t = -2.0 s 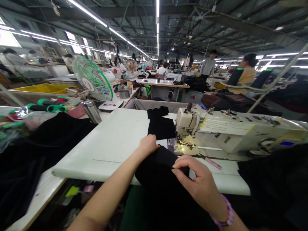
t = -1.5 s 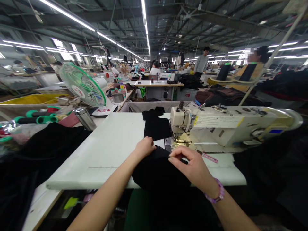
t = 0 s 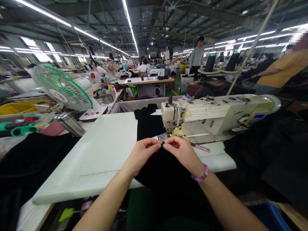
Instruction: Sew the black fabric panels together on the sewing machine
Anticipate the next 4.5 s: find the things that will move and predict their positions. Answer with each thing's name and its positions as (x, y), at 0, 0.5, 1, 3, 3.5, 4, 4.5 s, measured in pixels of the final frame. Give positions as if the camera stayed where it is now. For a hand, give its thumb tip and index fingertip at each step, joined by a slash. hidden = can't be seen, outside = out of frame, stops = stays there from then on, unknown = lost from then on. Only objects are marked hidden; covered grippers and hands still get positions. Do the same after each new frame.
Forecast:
black fabric panel: (160, 168) (162, 168) (160, 168) (145, 156) (155, 172) (157, 169) (156, 158)
left hand: (163, 146)/(162, 146) (165, 146)/(162, 146) (160, 145)/(159, 146) (123, 127)/(121, 125) (166, 140)/(164, 142) (164, 138)/(164, 140) (165, 133)/(164, 137)
right hand: (163, 145)/(165, 147) (163, 146)/(165, 147) (164, 152)/(168, 150) (190, 161)/(192, 161) (180, 183)/(177, 181) (185, 177)/(179, 178) (184, 170)/(177, 169)

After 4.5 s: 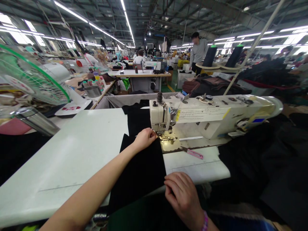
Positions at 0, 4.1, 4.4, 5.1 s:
black fabric panel: (140, 168) (125, 124) stops
black fabric panel: hidden (152, 211) (145, 195) (142, 163)
left hand: (154, 136)/(152, 140) outside (103, 223)/(113, 209) (120, 148)/(123, 147)
right hand: (172, 186)/(164, 185) outside/(240, 206) (189, 206)/(185, 209) (158, 148)/(159, 150)

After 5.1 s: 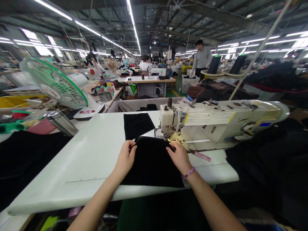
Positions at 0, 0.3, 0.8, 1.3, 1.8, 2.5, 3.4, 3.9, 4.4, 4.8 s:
black fabric panel: (153, 162) (152, 169) (161, 171) (162, 172) (171, 171) (176, 169) (174, 170) (168, 171) (166, 171) (162, 167)
left hand: (133, 147)/(135, 147) (132, 152)/(133, 147) (130, 151)/(131, 148) (132, 149)/(132, 151) (145, 158)/(140, 153) (142, 156)/(138, 148) (142, 159)/(138, 153) (138, 150)/(138, 152) (138, 148)/(137, 151) (137, 149)/(128, 147)
right hand: (167, 148)/(169, 150) (176, 155)/(173, 149) (188, 155)/(187, 153) (191, 158)/(191, 155) (196, 157)/(196, 154) (203, 163)/(202, 158) (202, 160)/(202, 155) (200, 158)/(200, 154) (198, 158)/(198, 154) (196, 154)/(195, 152)

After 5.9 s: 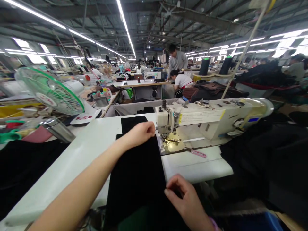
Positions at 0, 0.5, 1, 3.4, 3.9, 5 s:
black fabric panel: (138, 175) (149, 176) (150, 165) (143, 133) stops
black fabric panel: hidden hidden hidden (187, 184) (187, 181) (164, 183)
left hand: (151, 135)/(151, 135) (159, 142)/(159, 141) (161, 140)/(161, 136) (169, 156)/(171, 151) (175, 173)/(169, 144) (134, 208)/(137, 203)
right hand: (168, 190)/(168, 191) (178, 187)/(171, 188) (179, 182)/(171, 180) (201, 156)/(187, 146) (193, 173)/(187, 164) (197, 193)/(198, 203)

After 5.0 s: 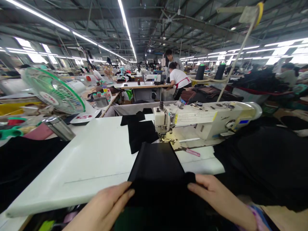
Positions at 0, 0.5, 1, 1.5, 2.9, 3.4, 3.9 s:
black fabric panel: (159, 176) (155, 163) (146, 159) (141, 161) (142, 151) (148, 171) (149, 158)
left hand: (131, 196)/(134, 193) (142, 154)/(143, 153) (139, 150)/(140, 149) (133, 147)/(132, 146) (124, 134)/(114, 137) (157, 148)/(156, 147) (158, 139)/(158, 137)
right hand: (188, 185)/(189, 195) (168, 147)/(170, 150) (182, 154)/(183, 148) (186, 153)/(188, 150) (173, 165)/(175, 164) (173, 192)/(172, 193) (174, 176)/(169, 177)

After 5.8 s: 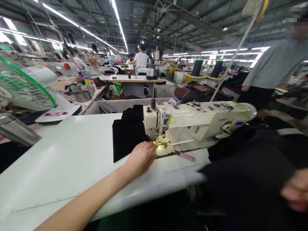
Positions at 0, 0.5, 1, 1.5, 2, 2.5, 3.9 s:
black fabric panel: hidden (193, 195) (165, 222) (141, 206) (142, 202) (143, 200) (146, 180)
left hand: (156, 156)/(162, 147) (158, 179)/(163, 182) (159, 163)/(153, 194) (150, 136)/(143, 146) unknown

